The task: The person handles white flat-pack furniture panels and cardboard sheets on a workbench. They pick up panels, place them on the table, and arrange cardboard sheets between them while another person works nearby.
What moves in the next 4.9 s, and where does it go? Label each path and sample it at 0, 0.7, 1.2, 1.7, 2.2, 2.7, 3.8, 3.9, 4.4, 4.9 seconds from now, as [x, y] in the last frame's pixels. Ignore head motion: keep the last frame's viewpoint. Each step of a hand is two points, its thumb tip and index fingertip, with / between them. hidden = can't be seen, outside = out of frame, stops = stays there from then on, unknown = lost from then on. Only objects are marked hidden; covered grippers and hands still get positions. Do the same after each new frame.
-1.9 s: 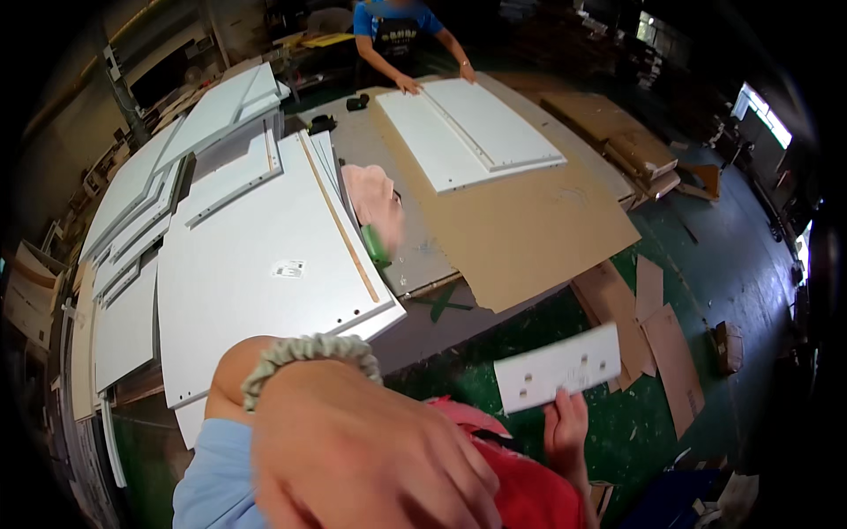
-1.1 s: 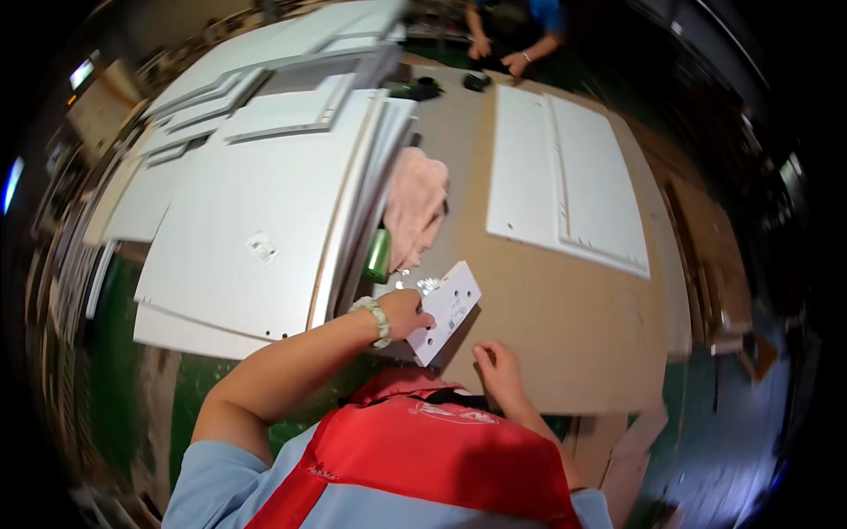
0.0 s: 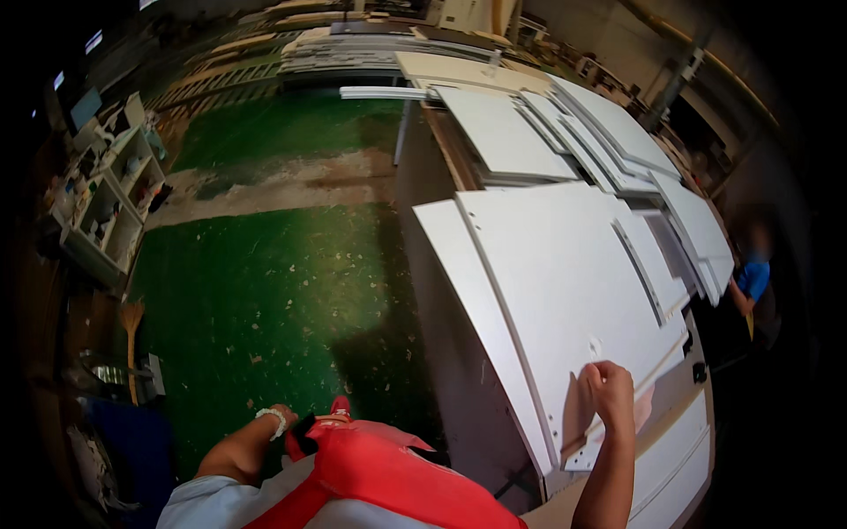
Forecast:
long narrow grooved white panel: hidden [467, 97] [467, 97] [469, 94] [466, 90] [446, 71] [376, 45] [392, 45] [551, 238] [599, 505]
long narrow grooved white panel: hidden hidden hidden [465, 91] [465, 92] [440, 78] [382, 53] [400, 51] [569, 298] [589, 511]
left hand: [291, 422]/[289, 419] [281, 244]/[279, 246] [321, 123]/[321, 124] [440, 94]/[442, 93] [438, 97]/[440, 97] [388, 89]/[401, 84] [375, 56]/[387, 65] [386, 59]/[395, 66] [527, 222]/[547, 251] [602, 492]/[586, 492]
right hand: [593, 366]/[594, 369] [420, 97]/[426, 107] [392, 121]/[396, 133] [438, 111]/[439, 118] [435, 105]/[433, 110] [417, 86]/[421, 96] [331, 55]/[353, 69] [332, 72]/[357, 83] [436, 291]/[443, 294] outside

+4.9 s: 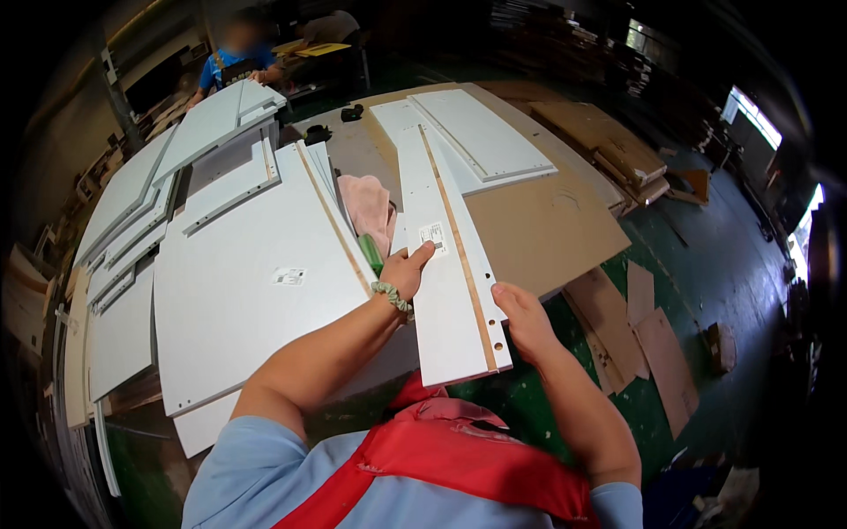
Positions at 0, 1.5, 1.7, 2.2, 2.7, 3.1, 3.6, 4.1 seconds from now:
long narrow grooved white panel: [443, 245] [411, 158] [417, 146] stops
long narrow grooved white panel: [457, 245] [434, 152] [434, 152] [442, 145] stops
left hand: [431, 243]/[433, 256] [418, 177]/[399, 170] [437, 175]/[417, 161] [478, 202]/[467, 182] [482, 199]/[467, 178] [530, 321]/[523, 306] [459, 293]/[449, 277] [288, 338]/[259, 337]
right hand: [497, 287]/[483, 293] [536, 166]/[542, 158] [534, 164]/[539, 154] [533, 169]/[534, 159] [538, 172]/[536, 158] [557, 285]/[542, 271] [543, 291]/[529, 281] [529, 293]/[520, 288]

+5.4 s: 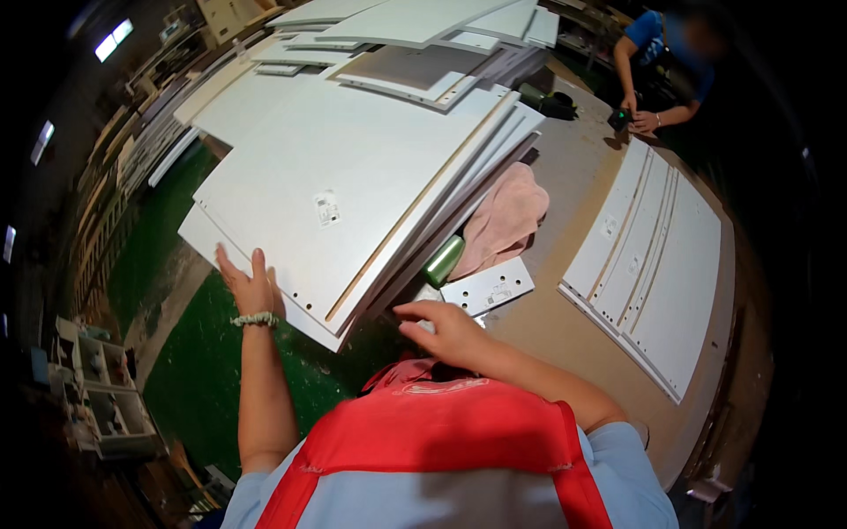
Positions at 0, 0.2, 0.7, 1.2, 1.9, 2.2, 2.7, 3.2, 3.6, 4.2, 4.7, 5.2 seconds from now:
large grooved white panel: [331, 179] [334, 170] [355, 190] [331, 208] [338, 234] [339, 217] [365, 174] [365, 168] [366, 174] [336, 160] stops
left hand: [256, 255]/[221, 248] [323, 270]/[304, 238] [381, 344]/[351, 295] [235, 270]/[226, 277] [241, 321]/[242, 327] [248, 284]/[251, 281] [308, 234]/[284, 245] [241, 237]/[217, 197] [232, 223]/[237, 184] [207, 262]/[217, 250] [209, 243]/[217, 235] [207, 185]/[209, 181]
right hand: [408, 328]/[405, 311] [410, 339]/[407, 324] [438, 241]/[449, 237] [415, 268]/[433, 259] [438, 311]/[440, 298] [441, 292]/[444, 284] [476, 214]/[483, 217] [500, 226]/[500, 228] [493, 241]/[512, 252] [290, 215]/[309, 201] [297, 217]/[314, 202] [285, 217]/[301, 199]

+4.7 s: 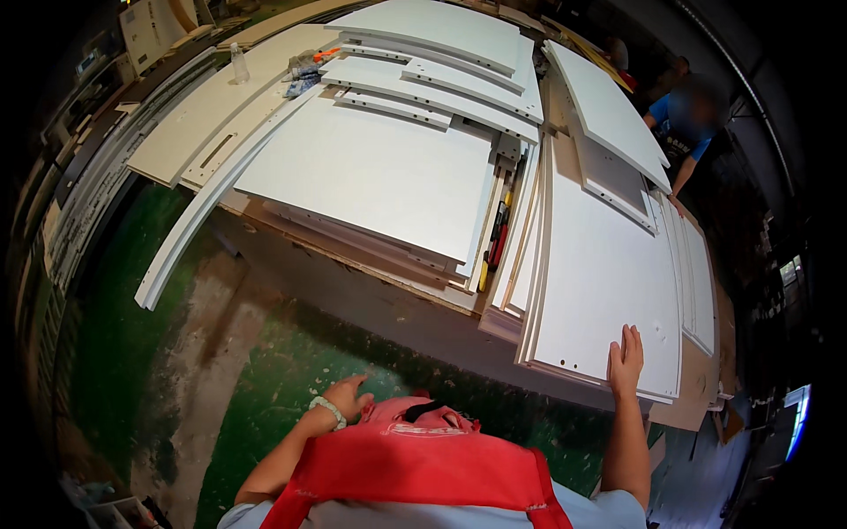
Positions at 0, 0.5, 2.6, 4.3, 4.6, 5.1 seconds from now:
large plain white panel: [375, 176] [375, 176] [634, 483] [696, 336] [692, 308] [694, 296]
left hand: [369, 399]/[363, 379] [383, 324]/[383, 315] [537, 438]/[520, 440] [673, 293]/[668, 285] [663, 283]/[656, 273] [658, 307]/[652, 299]
right hand: [616, 346]/[627, 329] [615, 350]/[626, 331] outside [719, 361]/[718, 352] [709, 338]/[708, 332] [700, 342]/[707, 336]

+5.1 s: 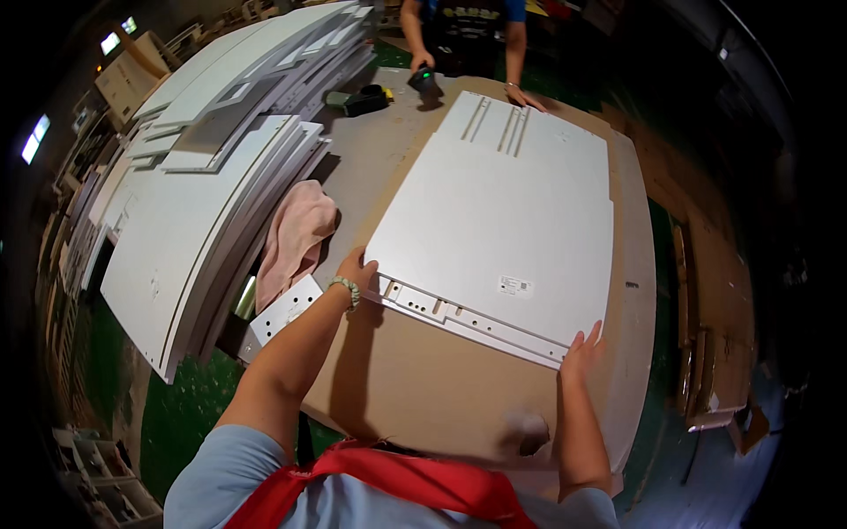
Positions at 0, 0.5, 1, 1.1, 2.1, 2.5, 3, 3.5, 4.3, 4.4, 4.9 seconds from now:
large plain white panel: [496, 238] [509, 219] stops
white panel with notched edge: [117, 208] [117, 208] [117, 208] [117, 208] [117, 208] [120, 207] [110, 210] [106, 200] [92, 240] [87, 239] [88, 254]
white panel with corner holes and short groove: [130, 187] [130, 187] [130, 187] [130, 187] [130, 187] [122, 187] [83, 203] [87, 199] [92, 216] [87, 231] [88, 382]
left hand: [375, 264]/[371, 252] [299, 402]/[300, 405] [160, 438]/[161, 433] [155, 432]/[156, 427] [117, 233]/[120, 238] [129, 221]/[136, 227] [125, 222]/[130, 226] [116, 207]/[124, 213] [92, 242]/[98, 243] [88, 243]/[94, 243] [81, 246]/[87, 244]
right hand: [580, 336]/[602, 324] [321, 335]/[309, 313] [117, 327]/[117, 322] [114, 317]/[116, 311] [177, 183]/[186, 190] [176, 195]/[177, 203] [119, 229]/[130, 227] [59, 262]/[66, 256] [66, 314]/[81, 319] [63, 326]/[79, 330] [109, 490]/[120, 491]

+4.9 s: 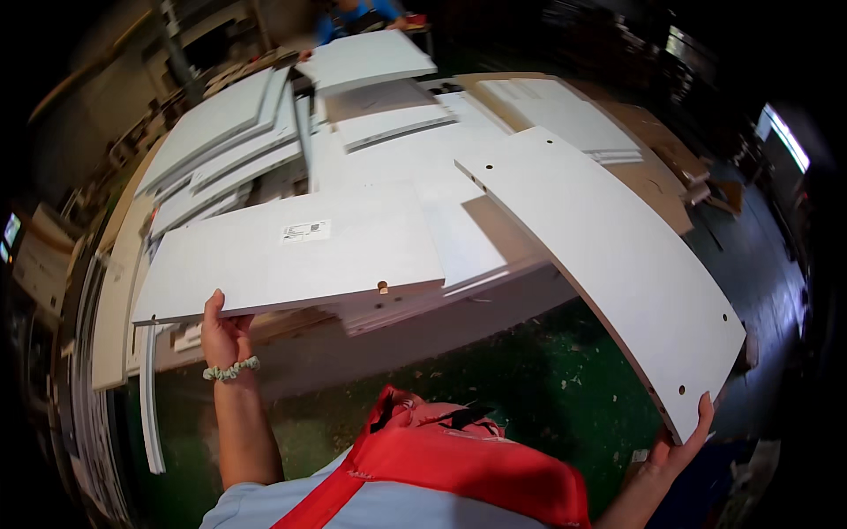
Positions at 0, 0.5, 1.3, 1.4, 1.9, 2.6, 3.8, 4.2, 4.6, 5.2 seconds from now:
large plain white panel: [576, 122] [576, 122] [576, 122] [576, 122] [576, 122] [573, 122] [560, 113] stops
white panel with notched edge: [291, 254] [569, 155] [598, 117] [598, 111] [589, 97] [579, 72] stops
white panel with corner holes and short groove: [622, 251] [715, 232] [694, 151] [689, 142] [659, 132] [646, 128] [627, 106] [612, 134] [605, 133] [605, 127]
left hand: [216, 287]/[227, 282] [479, 156]/[479, 158] [564, 125]/[563, 131] [565, 125]/[568, 133] [569, 129]/[558, 119] [598, 154]/[586, 139] [531, 118]/[535, 120] [539, 162]/[523, 161] [544, 167]/[535, 164] [562, 171]/[539, 156]
right hand: [709, 393]/[700, 378] [745, 321]/[738, 318] [735, 200]/[731, 204] [729, 186]/[725, 189] [709, 166]/[705, 169] [699, 155]/[697, 160] [653, 143]/[650, 140] [639, 160]/[636, 157] stops

